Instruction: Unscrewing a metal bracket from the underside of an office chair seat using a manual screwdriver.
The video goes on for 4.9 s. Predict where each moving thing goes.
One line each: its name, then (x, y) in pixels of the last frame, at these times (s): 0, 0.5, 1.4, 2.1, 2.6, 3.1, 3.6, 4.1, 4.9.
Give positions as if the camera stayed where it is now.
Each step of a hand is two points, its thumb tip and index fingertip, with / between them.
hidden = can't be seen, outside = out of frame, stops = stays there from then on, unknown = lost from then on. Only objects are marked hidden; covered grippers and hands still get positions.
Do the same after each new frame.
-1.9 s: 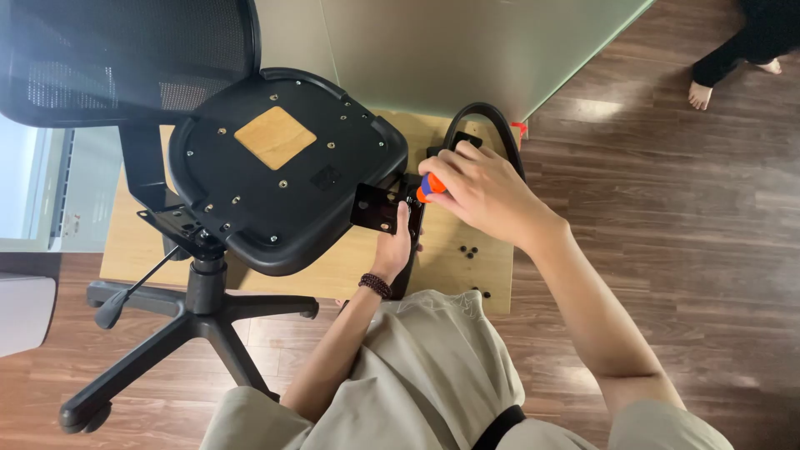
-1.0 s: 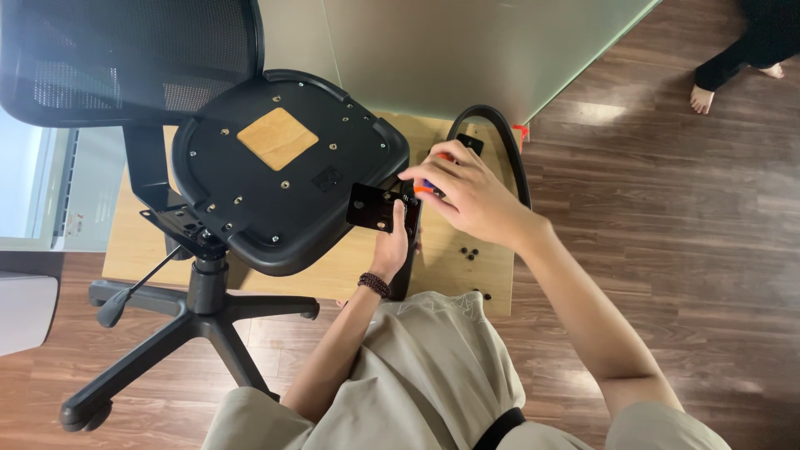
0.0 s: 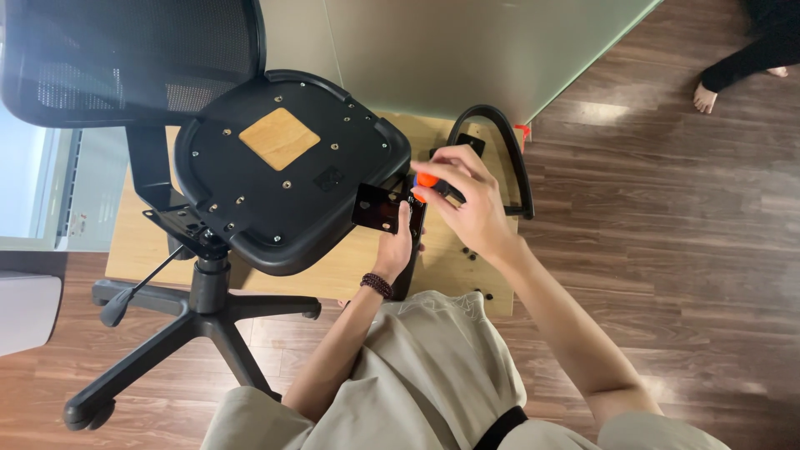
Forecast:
right hand: (418, 194)/(417, 164) (420, 206)/(413, 179) (427, 187)/(434, 160) (430, 189)/(429, 161) (410, 196)/(426, 176) (417, 188)/(427, 154) (425, 186)/(425, 157) (426, 189)/(431, 160) (427, 189)/(418, 159)

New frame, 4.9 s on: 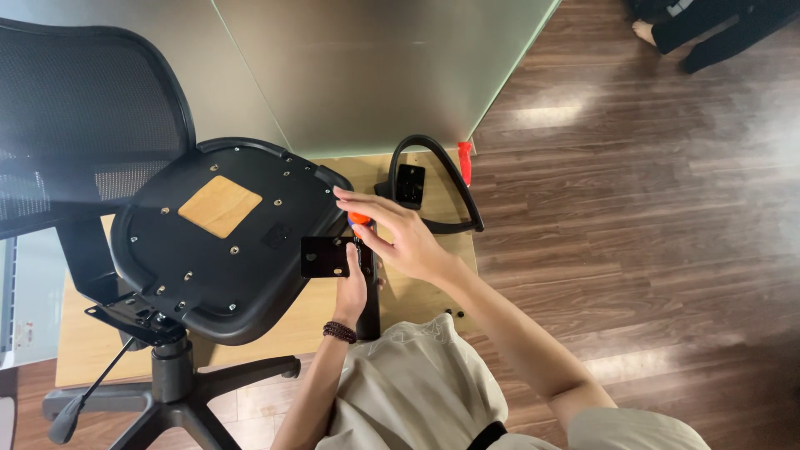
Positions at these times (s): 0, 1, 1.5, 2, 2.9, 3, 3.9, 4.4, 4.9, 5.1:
orange and blue screwdriver: (359, 221) (362, 209) (378, 239) (386, 228) (458, 283) (451, 285) (449, 284) (400, 231) (393, 237) (395, 237)
right hand: (357, 230)/(341, 203) (365, 209)/(356, 174) (357, 254)/(366, 233) (369, 234)/(374, 225) (445, 290)/(450, 284) (439, 293)/(441, 284) (443, 289)/(439, 271) (392, 224)/(395, 223) (381, 229)/(391, 228) (382, 232)/(392, 230)

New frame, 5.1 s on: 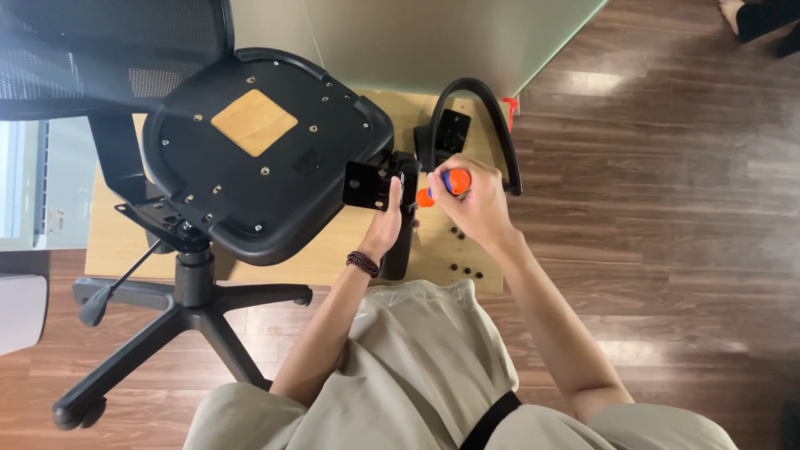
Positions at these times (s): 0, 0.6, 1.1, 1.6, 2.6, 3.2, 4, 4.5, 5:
orange and blue screwdriver: (445, 186) (434, 193) (430, 193) (422, 190) (431, 179) (425, 187) (422, 188) (422, 215) (416, 204)
left hand: (392, 178)/(415, 202) (398, 182)/(417, 195) (400, 180)/(417, 205) (395, 175)/(411, 214) (387, 177)/(414, 203) (394, 190)/(408, 189) (392, 196)/(418, 213) stops
right hand: (432, 178)/(442, 178) (416, 187)/(431, 184) (410, 190)/(428, 188) (403, 187)/(420, 186) (412, 178)/(423, 164) (396, 183)/(408, 190) (396, 197)/(410, 199) (402, 230)/(411, 206) (409, 228)/(408, 202)

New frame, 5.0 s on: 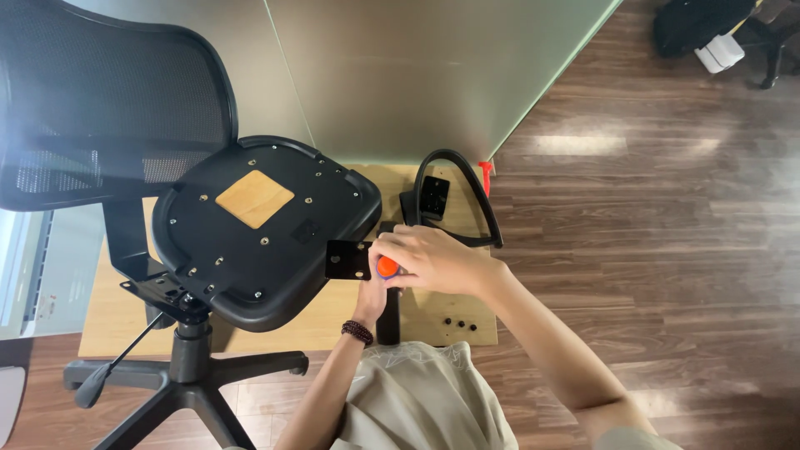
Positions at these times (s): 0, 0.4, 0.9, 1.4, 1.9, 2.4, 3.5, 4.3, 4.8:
orange and blue screwdriver: (389, 266) (380, 269) (386, 264) (377, 275) (387, 255) (389, 250) (390, 242) (398, 246) (398, 245)
black armrest with metal bracket: (379, 269) (380, 266) (379, 269) (378, 267) (379, 260) (376, 257) (378, 257) (385, 251) (385, 254)
left hand: (373, 253)/(397, 266) (391, 262)/(396, 257) (374, 251)/(397, 263) (379, 254)/(396, 257) (379, 244)/(398, 251) (369, 239)/(397, 257) (377, 241)/(388, 241) (388, 236)/(401, 253) (388, 239)/(394, 231)
right hand: (384, 289)/(381, 266) (378, 285)/(375, 259) (380, 275)/(388, 260) (379, 289)/(368, 264) (372, 265)/(387, 253) (389, 264)/(379, 227) (383, 250)/(390, 228) (397, 251)/(386, 237) (392, 250)/(387, 235)

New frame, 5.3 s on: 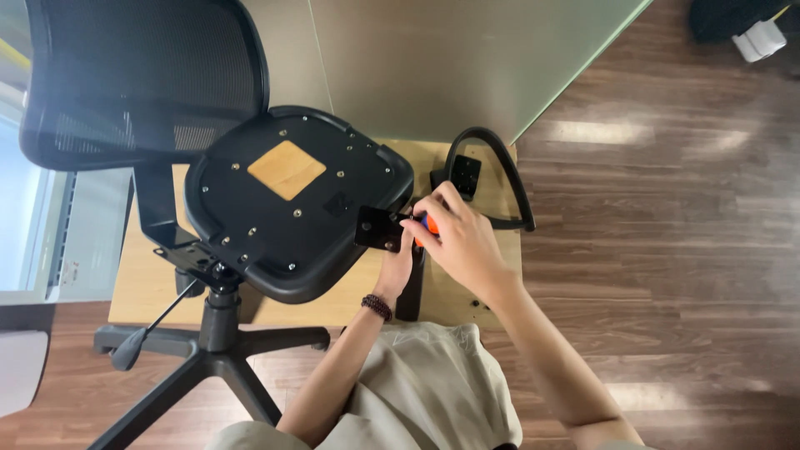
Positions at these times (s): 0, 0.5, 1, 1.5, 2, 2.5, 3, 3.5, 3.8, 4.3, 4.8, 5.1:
left hand: (409, 229)/(418, 230) (403, 227)/(414, 222) (412, 232)/(418, 220) (411, 226)/(420, 215) (410, 222)/(421, 227) (407, 220)/(414, 215) (408, 217)/(422, 222) (406, 218)/(414, 211) (410, 218)/(424, 223) (411, 217)/(416, 204) (412, 218)/(426, 223) (411, 217)/(419, 215)
right hand: (407, 226)/(421, 217) (412, 249)/(406, 232) (411, 238)/(408, 228) (407, 244)/(407, 232) (421, 236)/(414, 215) (407, 234)/(404, 208) (421, 229)/(408, 202) (417, 228)/(419, 200) (424, 221)/(417, 203) (432, 215)/(432, 202) (434, 218)/(433, 193) (422, 230)/(424, 208)

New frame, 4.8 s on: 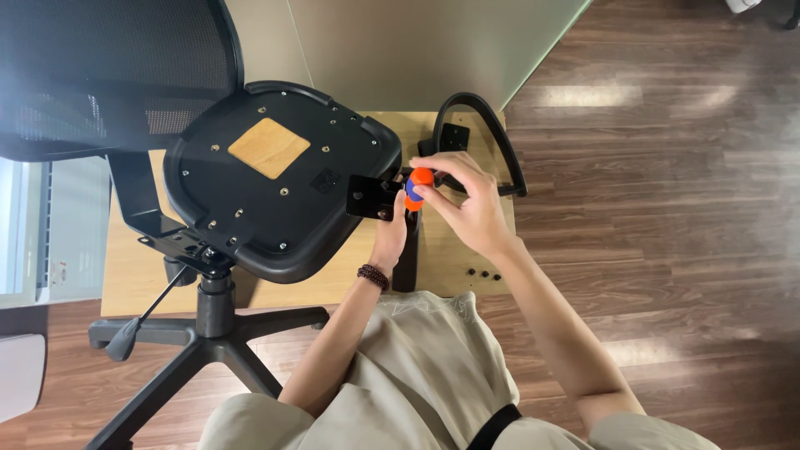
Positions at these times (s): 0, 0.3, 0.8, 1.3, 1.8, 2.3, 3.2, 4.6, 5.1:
left hand: (400, 193)/(415, 199) (399, 193)/(408, 191) (402, 193)/(415, 200) (402, 193)/(404, 182) (404, 195)/(407, 187) (404, 193)/(402, 179) (403, 194)/(412, 193) (404, 198)/(402, 182) (403, 200)/(403, 186)
right hand: (420, 189)/(418, 162) (408, 203)/(409, 179) (414, 193)/(419, 173) (415, 197)/(419, 180) (416, 197)/(427, 173) (416, 198)/(432, 175) (416, 200)/(429, 177) (414, 207)/(421, 190) (426, 199)/(423, 183)

